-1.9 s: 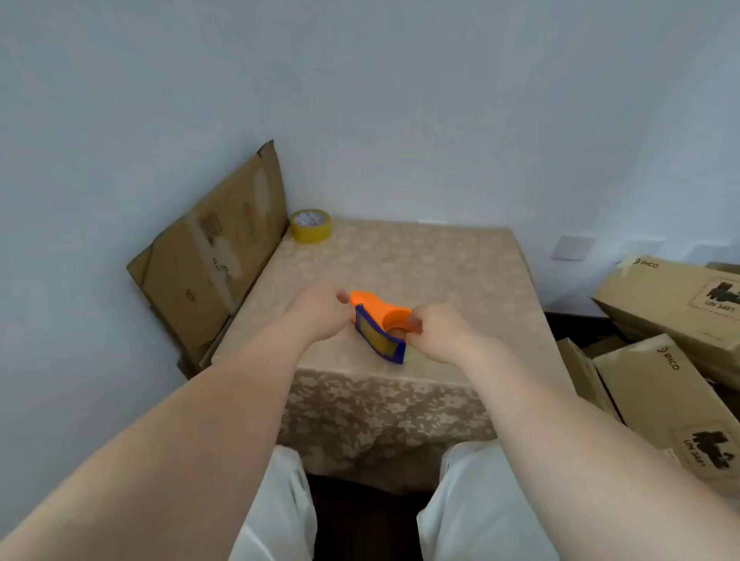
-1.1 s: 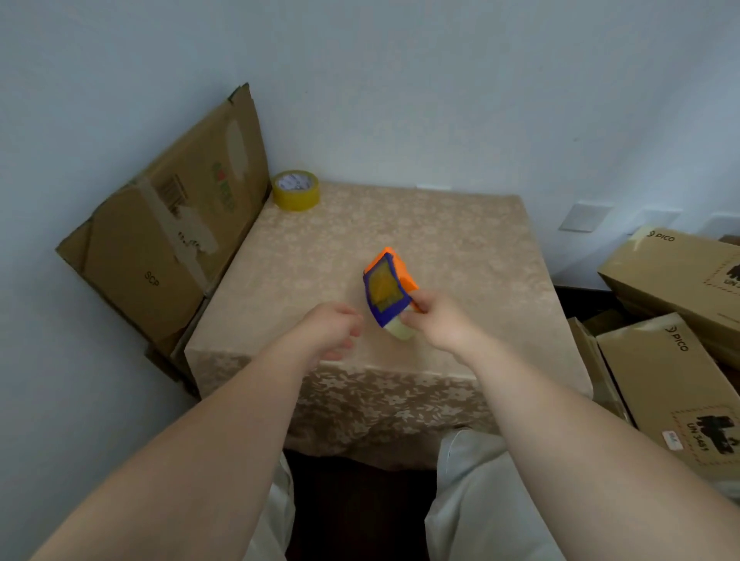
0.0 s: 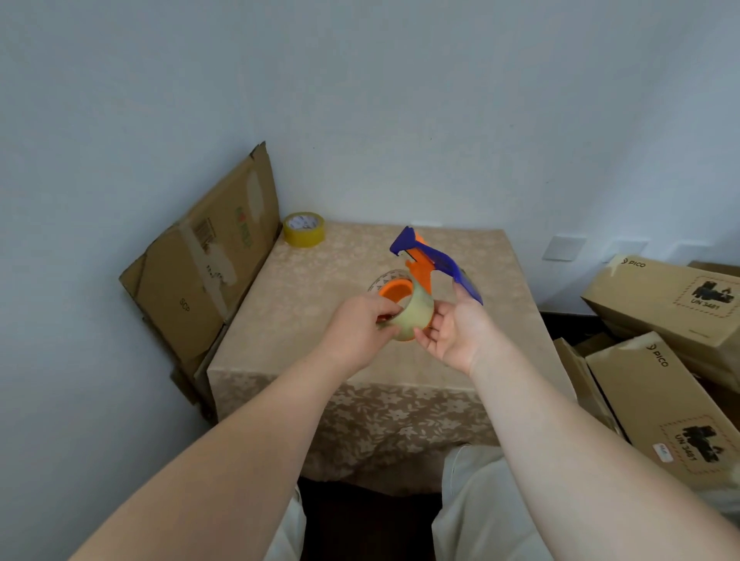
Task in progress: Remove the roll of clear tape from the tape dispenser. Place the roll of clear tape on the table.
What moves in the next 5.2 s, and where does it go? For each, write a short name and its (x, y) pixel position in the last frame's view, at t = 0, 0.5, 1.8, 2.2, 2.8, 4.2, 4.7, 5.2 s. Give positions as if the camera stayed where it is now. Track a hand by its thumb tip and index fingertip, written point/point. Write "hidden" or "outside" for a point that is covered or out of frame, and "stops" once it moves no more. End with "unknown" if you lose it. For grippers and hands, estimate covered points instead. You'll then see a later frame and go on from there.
orange and blue tape dispenser: (427, 268) (424, 257) (423, 321) (431, 344) stops
roll of clear tape: (402, 305) (403, 299) (375, 300) (397, 299) (421, 304) (433, 256) (473, 242) (479, 237)
left hand: (396, 325)/(402, 311) (403, 294)/(399, 293) (369, 302)/(370, 297) (386, 319)/(396, 304) (413, 319)/(412, 308) (395, 265)/(395, 261) (405, 260)/(405, 258) (402, 256)/(401, 253)
right hand: (448, 280)/(410, 299) (417, 283)/(407, 286) (444, 328)/(432, 312) (404, 284)/(397, 291) (412, 269)/(419, 267) (427, 254)/(430, 239) (463, 249)/(456, 245) (461, 252)/(459, 236)

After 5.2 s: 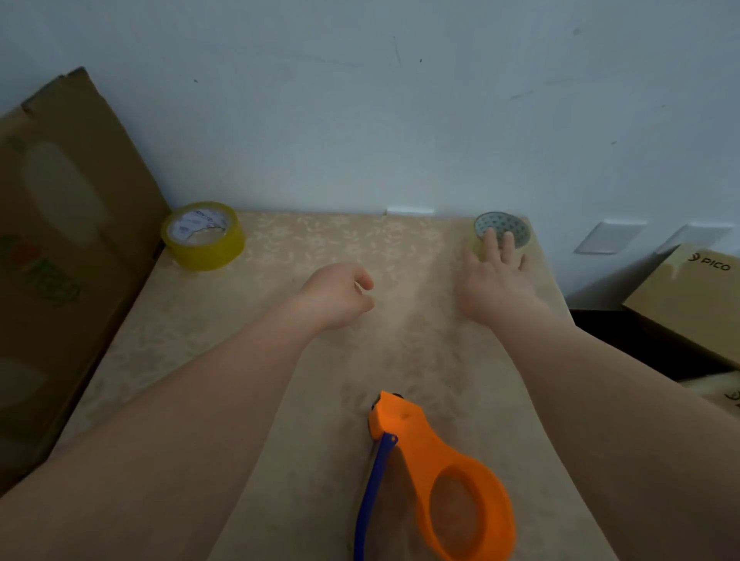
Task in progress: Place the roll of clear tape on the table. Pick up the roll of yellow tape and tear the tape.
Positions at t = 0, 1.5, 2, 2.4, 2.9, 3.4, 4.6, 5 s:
roll of yellow tape: (203, 235) (226, 281) (284, 343) (277, 518) outside outside outside outside
left hand: (372, 296)/(371, 282) (248, 305)/(240, 303) (261, 322)/(288, 319) (227, 517)/(289, 498) outside unknown
right hand: (470, 274)/(466, 242) (334, 320)/(346, 299) (297, 305)/(314, 292) (295, 452)/(273, 469) outside unknown

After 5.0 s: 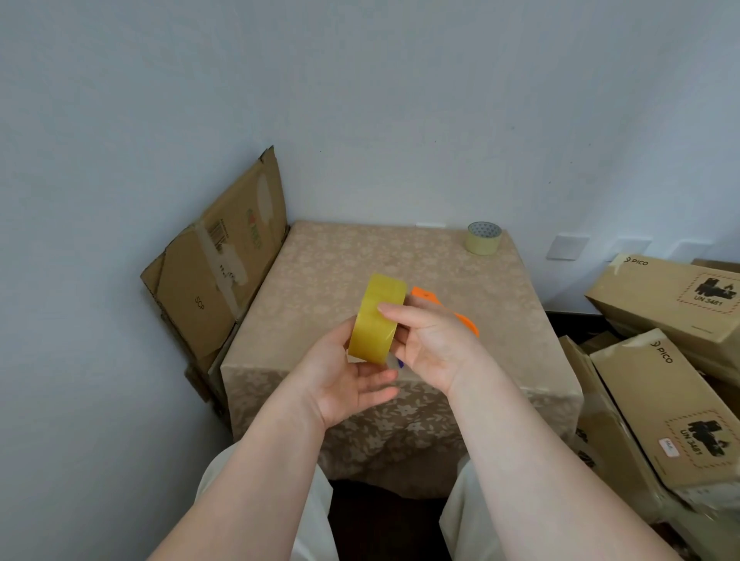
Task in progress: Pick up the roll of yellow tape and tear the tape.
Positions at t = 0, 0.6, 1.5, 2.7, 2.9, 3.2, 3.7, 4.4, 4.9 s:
roll of yellow tape: (377, 319) (387, 327) (377, 346) (370, 349) (372, 359) (375, 362) (381, 339) stops
left hand: (367, 318)/(392, 343) (379, 315)/(386, 330) (345, 312)/(368, 321) (370, 317)/(387, 328) (372, 312)/(380, 328) (375, 305)/(377, 315) (404, 334)/(388, 283) (399, 335)/(389, 280) (399, 319)/(387, 276)
right hand: (375, 306)/(369, 293) (388, 300)/(385, 297) (375, 333)/(367, 311) (382, 316)/(394, 302) (374, 323)/(369, 321) (376, 314)/(364, 328) (392, 304)/(378, 316) (398, 308)/(405, 320) (402, 324)/(401, 307)

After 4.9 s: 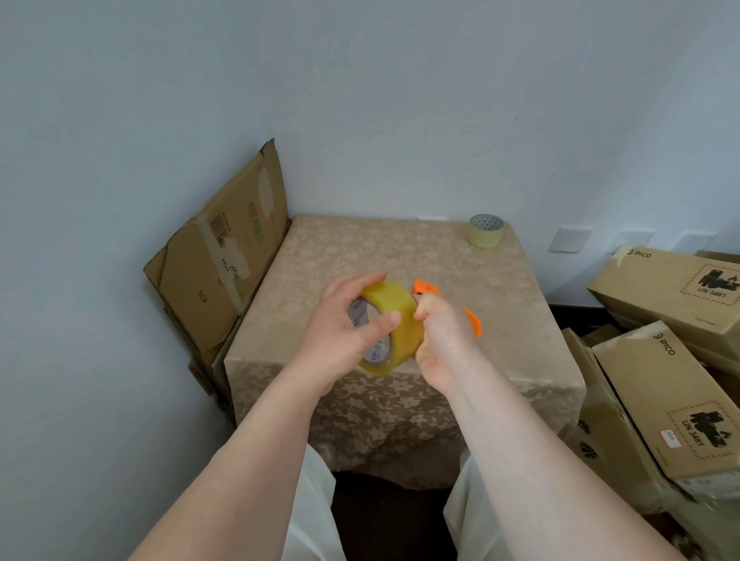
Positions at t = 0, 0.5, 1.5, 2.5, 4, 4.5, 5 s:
roll of yellow tape: (384, 327) (366, 318) (375, 322) (366, 315) (376, 305) (372, 308) (378, 311)
left hand: (403, 311)/(390, 268) (395, 329)/(345, 252) (397, 342)/(364, 259) (398, 331)/(353, 255) (388, 303)/(391, 298) (393, 310)/(389, 306) (391, 312)/(390, 305)
right hand: (406, 316)/(405, 299) (403, 310)/(397, 274) (409, 323)/(405, 288) (416, 312)/(400, 289) (403, 284)/(400, 278) (403, 274)/(406, 279) (399, 279)/(405, 286)

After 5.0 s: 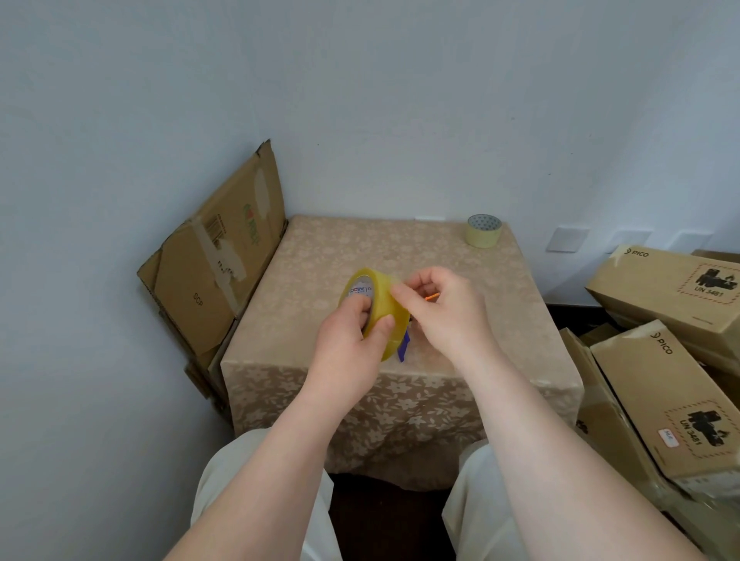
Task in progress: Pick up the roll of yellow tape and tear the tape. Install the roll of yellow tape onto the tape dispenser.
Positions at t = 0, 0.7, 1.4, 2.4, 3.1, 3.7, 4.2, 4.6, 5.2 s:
orange and blue tape dispenser: (405, 344) (405, 344) (405, 344) (405, 344) (422, 323) (431, 311) (432, 317) (422, 287) (412, 340)
roll of yellow tape: (375, 313) (371, 318) (348, 310) (387, 375) (395, 360) (376, 356) (367, 347) (369, 330) (366, 320)
left hand: (388, 315)/(386, 308) (390, 319)/(382, 330) (374, 325)/(378, 320) (381, 330)/(384, 344) (395, 320)/(396, 311) (376, 310)/(374, 311) (370, 302)/(368, 302) (356, 293)/(357, 284) (364, 282)/(367, 273)
right hand: (396, 281)/(402, 288) (400, 278)/(407, 302) (365, 286)/(370, 298) (363, 301)/(363, 303) (393, 267)/(391, 273) (445, 328)/(427, 316) (437, 332)/(435, 337) (402, 320)/(395, 313) (387, 334)/(388, 338)

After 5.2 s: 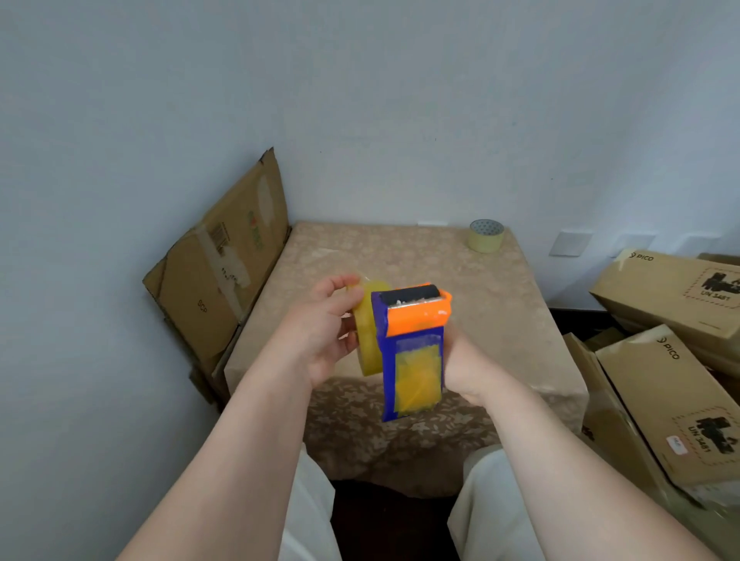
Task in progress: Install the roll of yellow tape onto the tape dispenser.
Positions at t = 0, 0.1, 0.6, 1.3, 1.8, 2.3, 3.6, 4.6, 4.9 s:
orange and blue tape dispenser: (413, 347) (400, 354) (400, 385) (378, 391) (378, 397) (371, 402) (381, 385) (362, 352) (364, 354)
roll of yellow tape: (368, 327) (370, 309) (384, 329) (380, 327) (383, 338) (381, 338) (368, 334) hidden hidden
left hand: (365, 289)/(368, 280) (371, 296)/(371, 286) (371, 298)/(379, 287) (377, 300)/(382, 292) (388, 300)/(391, 299) (387, 297)/(389, 291) (353, 297)/(358, 295) (342, 302)/(339, 300) (332, 289)/(336, 295)
right hand: (388, 341)/(390, 345) (386, 342)/(379, 339) (377, 341)/(362, 314) (397, 290)/(388, 274) (390, 301)/(379, 278) (402, 303)/(392, 276) (425, 355)/(382, 325) (370, 385)/(361, 345) (374, 396)/(362, 339)

